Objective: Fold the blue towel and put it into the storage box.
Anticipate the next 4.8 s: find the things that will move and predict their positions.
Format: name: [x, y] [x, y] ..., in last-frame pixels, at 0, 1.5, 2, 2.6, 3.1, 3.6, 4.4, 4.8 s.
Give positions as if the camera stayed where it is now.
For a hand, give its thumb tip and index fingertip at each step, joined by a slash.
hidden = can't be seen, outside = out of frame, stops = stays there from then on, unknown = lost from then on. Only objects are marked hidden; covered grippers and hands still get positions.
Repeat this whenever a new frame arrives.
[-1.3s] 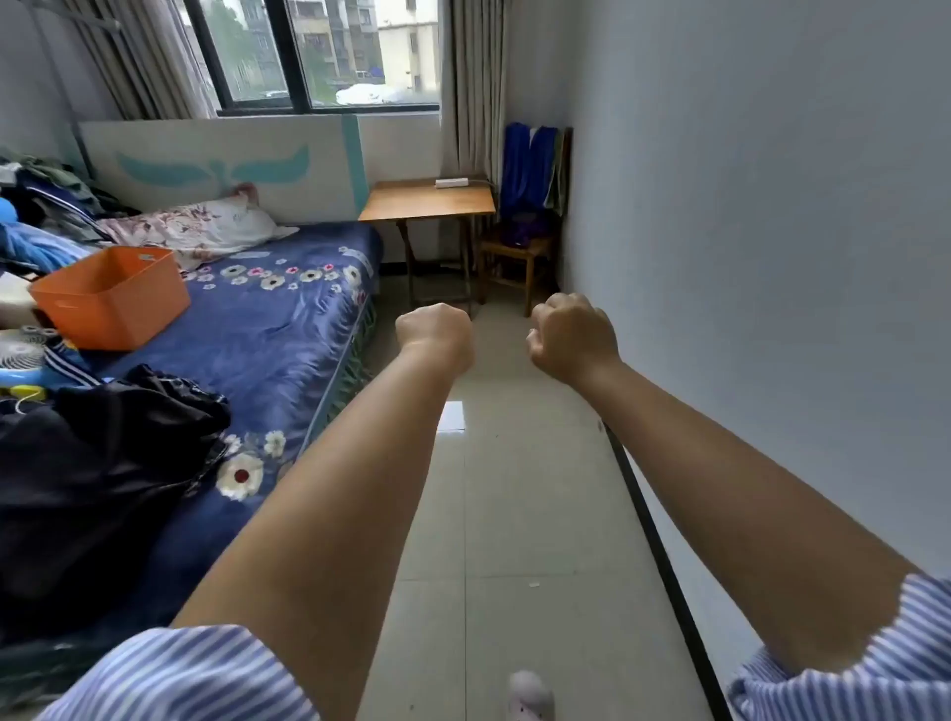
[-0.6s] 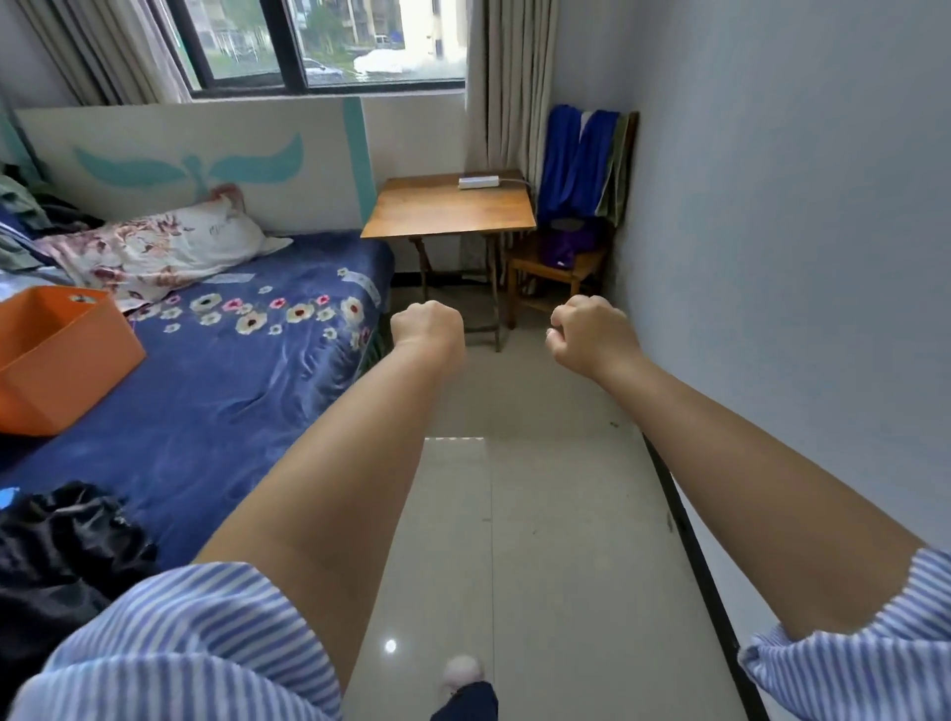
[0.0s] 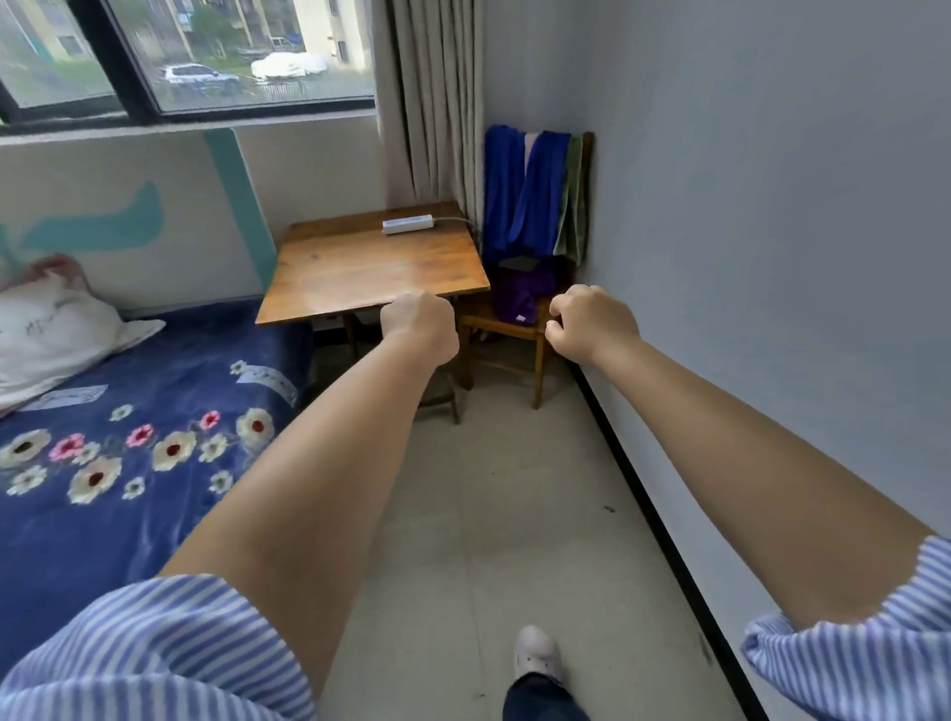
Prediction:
blue towel: [541, 193] [541, 193] [546, 190] [546, 172] [496, 151] [386, 228] [329, 238] [343, 281]
left hand: [438, 323]/[432, 332] [526, 147]/[526, 145] [540, 143]/[533, 149] [534, 121]/[535, 122] [468, 120]/[476, 114] [343, 170]/[352, 169] [289, 187]/[288, 182] [305, 224]/[309, 227]
right hand: [548, 314]/[553, 309] [573, 135]/[575, 142] [564, 136]/[570, 142] [569, 118]/[568, 123] [507, 98]/[506, 100] [398, 152]/[401, 152] [341, 165]/[339, 166] [366, 216]/[367, 222]

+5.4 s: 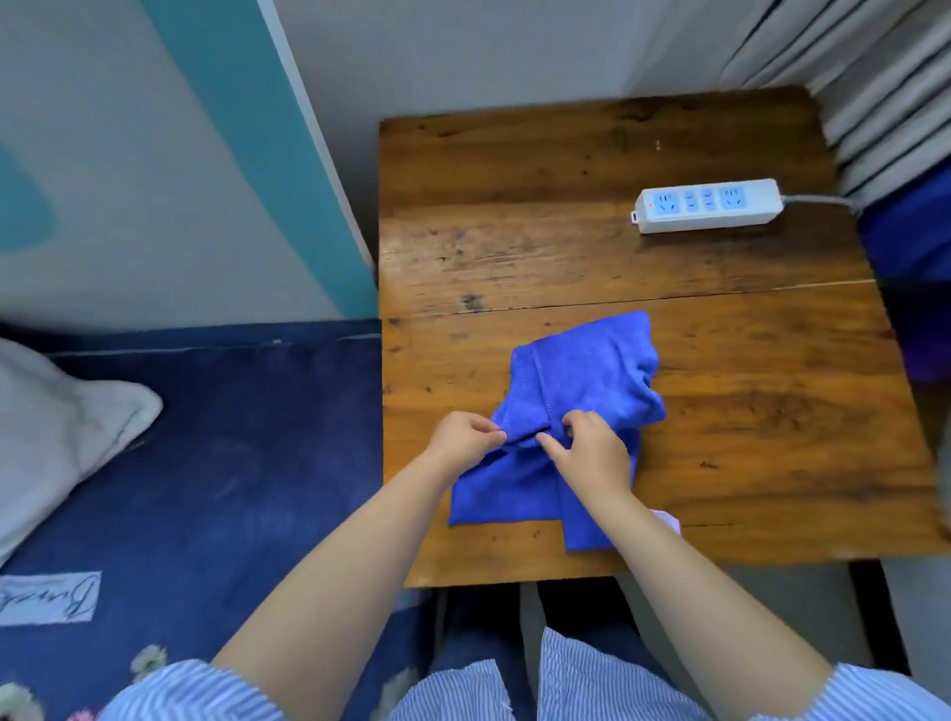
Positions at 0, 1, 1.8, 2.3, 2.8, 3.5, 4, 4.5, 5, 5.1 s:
blue towel: [565, 413] [581, 427] [579, 216] [549, 195] [543, 376] [537, 420] [543, 409] [541, 394] [539, 401] [540, 403]
left hand: [505, 433]/[505, 438] [420, 402]/[429, 410] outside [370, 233]/[367, 249] [388, 496]/[385, 506] [397, 474]/[395, 485] [434, 322]/[436, 325] [438, 299]/[441, 283] [448, 313]/[446, 318] [446, 326]/[445, 333]
right hand: [544, 432]/[567, 435] [783, 402]/[785, 394] outside [779, 170]/[747, 173] [707, 483]/[700, 475] [695, 483]/[691, 485] [647, 308]/[638, 306] [595, 286]/[575, 293] [600, 298]/[573, 290] [604, 301]/[572, 291]

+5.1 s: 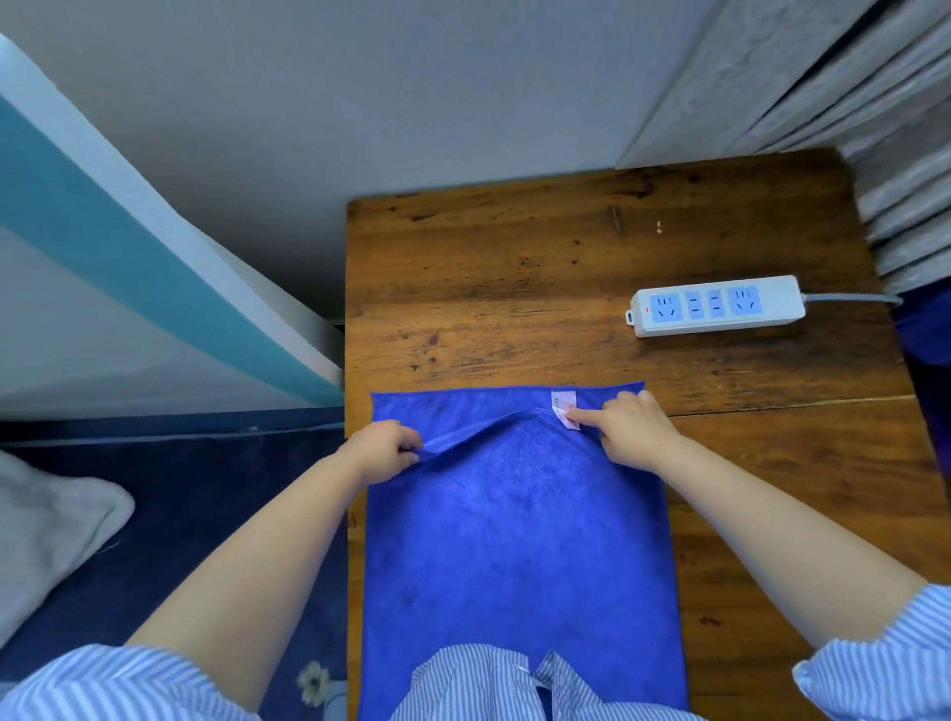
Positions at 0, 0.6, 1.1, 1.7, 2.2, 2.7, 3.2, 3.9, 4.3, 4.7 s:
blue towel: [519, 543] [519, 548] [514, 525] [515, 523] [516, 536] [511, 551] [524, 453] [546, 552] [536, 408] [551, 540]
left hand: [415, 451]/[416, 453] [386, 404]/[391, 412] [372, 389]/[372, 397] [386, 395]/[386, 400] [378, 399]/[363, 405] [323, 373]/[330, 369] outside [93, 343]/[137, 334] [96, 335]/[133, 302] [368, 618]/[362, 600]
right hand: [593, 422]/[558, 403] [629, 406]/[611, 395] [643, 383]/[640, 389] [632, 390]/[628, 393] [651, 400]/[656, 403] [705, 377]/[695, 363] unknown

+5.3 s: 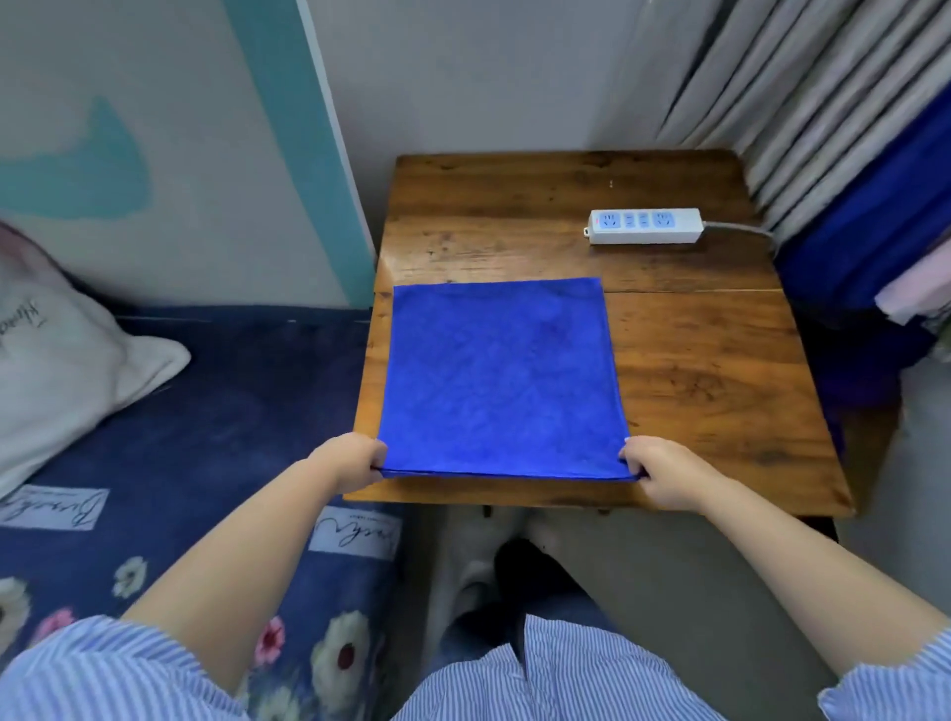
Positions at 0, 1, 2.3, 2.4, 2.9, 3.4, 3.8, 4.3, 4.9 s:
blue towel: [502, 378] [501, 367] [496, 375] [496, 379] [498, 374] [498, 376] [499, 373] [507, 381] [526, 380]
left hand: [375, 468]/[369, 470] [385, 321]/[391, 324] [471, 343]/[468, 323] [471, 350]/[467, 323] [441, 354]/[417, 321] [434, 404]/[419, 381] [436, 403]/[422, 373] [542, 337]/[543, 324] [609, 326]/[616, 331]
right hand: [646, 473]/[645, 475] [613, 327]/[612, 321] [482, 345]/[483, 324] [488, 353]/[488, 329] [560, 341]/[578, 316] [544, 417]/[550, 393] [604, 420]/[625, 397] [599, 417]/[617, 419] [623, 406]/[628, 402]

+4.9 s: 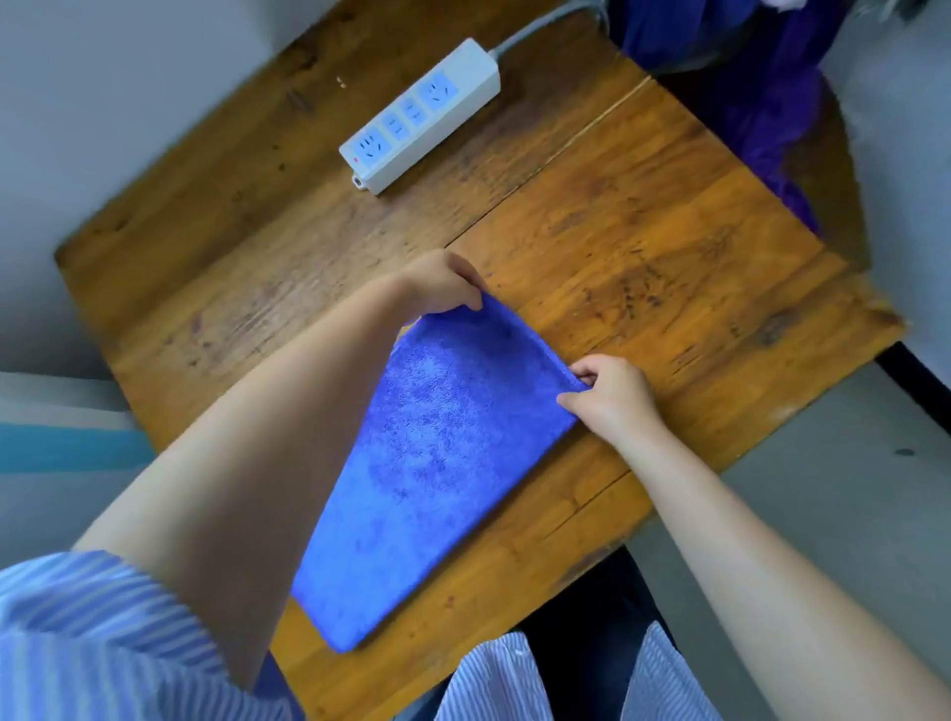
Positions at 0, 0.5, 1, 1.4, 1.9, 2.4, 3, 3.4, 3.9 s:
blue towel: [423, 453] [447, 427] [428, 471] [432, 492] [424, 497] [413, 507] [424, 482] [416, 492] [415, 498]
left hand: [472, 302]/[486, 296] [395, 278]/[418, 264] [301, 461]/[307, 452] [321, 507]/[325, 490] [300, 544]/[308, 509] [446, 550]/[385, 519] [423, 530]/[361, 505] [534, 623]/[478, 586] [486, 650]/[474, 602]
right hand: [560, 393]/[562, 377] [561, 319]/[556, 309] [511, 526]/[501, 525] [484, 588]/[472, 592] [497, 599]/[472, 581] [380, 472]/[353, 430] [446, 384]/[425, 341] [570, 472]/[530, 479] [517, 461]/[509, 466]

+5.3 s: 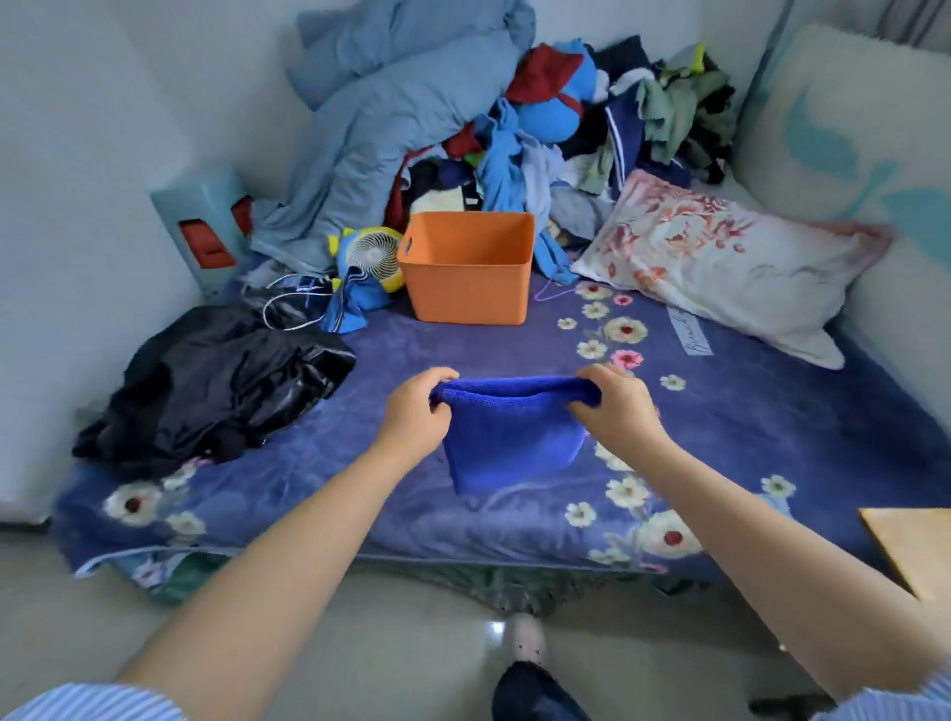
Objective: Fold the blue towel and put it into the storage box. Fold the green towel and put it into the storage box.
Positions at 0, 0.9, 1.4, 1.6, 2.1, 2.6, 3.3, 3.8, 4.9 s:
blue towel: [513, 431] [411, 216] [413, 185] [427, 193] [456, 285] [456, 316] [455, 316] [452, 313] [410, 197]
left hand: [431, 403]/[452, 377] [353, 185]/[360, 186] [373, 157]/[376, 146] [390, 174]/[396, 171] [423, 253]/[422, 260] [428, 276]/[424, 280] [450, 295]/[449, 283] [446, 292]/[445, 281] [422, 135]/[428, 134]
right hand: [578, 400]/[574, 383] [448, 190]/[443, 180] [445, 163]/[442, 156] [454, 174]/[449, 167] [477, 255]/[474, 249] [479, 283]/[480, 285] [459, 298]/[464, 288] [456, 296]/[460, 285] [473, 128]/[471, 125]

